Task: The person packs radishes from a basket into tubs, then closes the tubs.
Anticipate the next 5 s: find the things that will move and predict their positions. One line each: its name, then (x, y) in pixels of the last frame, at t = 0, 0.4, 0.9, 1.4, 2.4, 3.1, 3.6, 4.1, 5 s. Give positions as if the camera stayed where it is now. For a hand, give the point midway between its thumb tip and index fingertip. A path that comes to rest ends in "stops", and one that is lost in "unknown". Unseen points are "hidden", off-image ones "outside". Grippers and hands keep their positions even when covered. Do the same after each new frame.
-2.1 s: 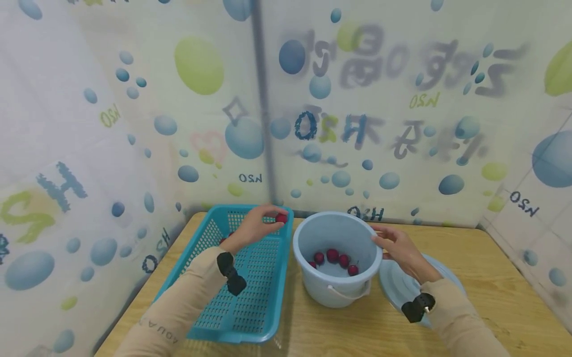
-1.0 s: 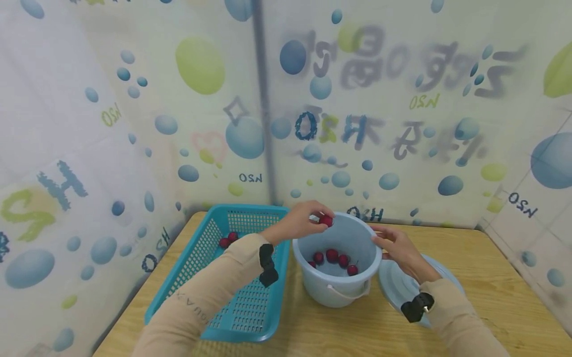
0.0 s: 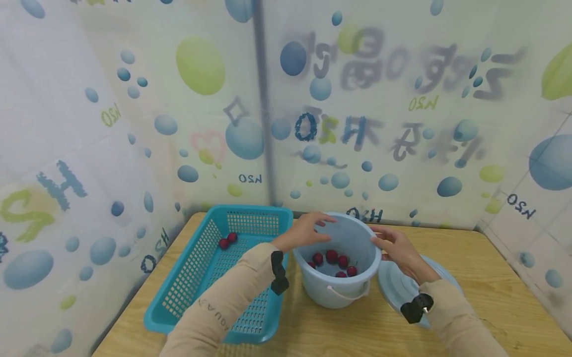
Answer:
left hand: (329, 230) (322, 226) (279, 213) (242, 216) (222, 242) (224, 243) stops

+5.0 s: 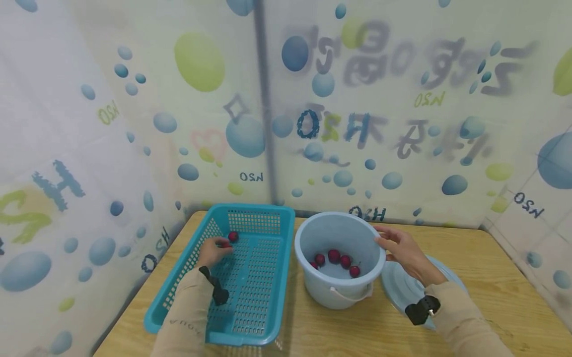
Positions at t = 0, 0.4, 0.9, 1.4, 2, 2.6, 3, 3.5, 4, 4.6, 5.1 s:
red radish: (224, 245) (237, 234) (247, 228) (260, 230) (281, 221) (311, 216) (326, 221) (331, 229) hidden hidden hidden
left hand: (224, 246) (236, 234) (246, 229) (260, 230) (281, 221) (311, 216) (327, 222) (333, 230) (334, 231) (327, 225) (308, 219)

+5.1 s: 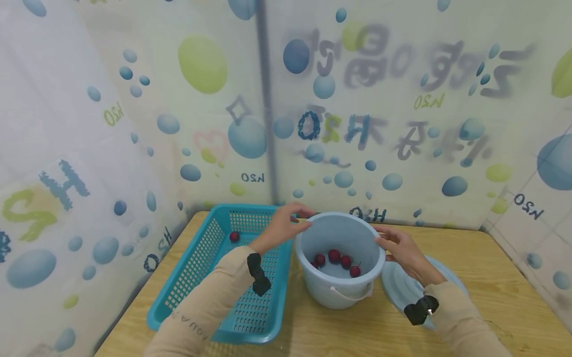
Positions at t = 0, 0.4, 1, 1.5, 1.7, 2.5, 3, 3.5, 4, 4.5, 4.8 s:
left hand: (309, 219) (281, 222) (250, 224) (235, 230) (232, 235) (232, 241) (232, 234) (232, 235) (231, 239) (231, 241) (231, 244)

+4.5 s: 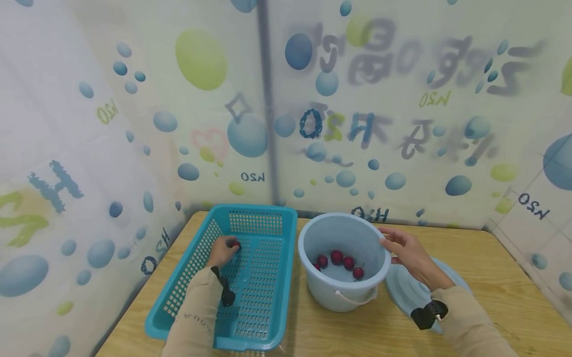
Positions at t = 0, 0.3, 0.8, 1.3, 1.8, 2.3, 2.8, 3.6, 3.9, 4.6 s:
red radish: (235, 246) (234, 246) (235, 247) (240, 245) (249, 236) (258, 236) (266, 232) (302, 231) (313, 231) (338, 235)
left hand: (231, 242) (231, 245) (232, 248) (237, 245) (246, 236) (257, 235) (265, 232) (299, 232) (312, 231) (337, 235)

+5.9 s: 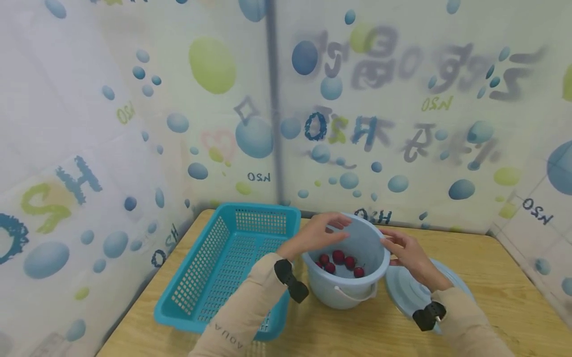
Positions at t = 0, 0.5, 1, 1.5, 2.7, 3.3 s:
left hand: (346, 228) (356, 224) (408, 260) (430, 282) (398, 276) (393, 275)
right hand: (375, 234) (397, 238) (436, 246) (460, 259) (473, 287) (465, 291)

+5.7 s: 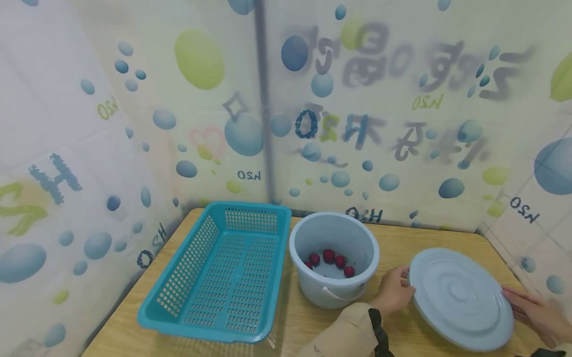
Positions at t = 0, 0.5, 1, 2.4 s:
light blue tub lid: (460, 297) (477, 273) (436, 246) (334, 242)
left hand: (409, 278) (426, 251) (377, 226) (289, 232)

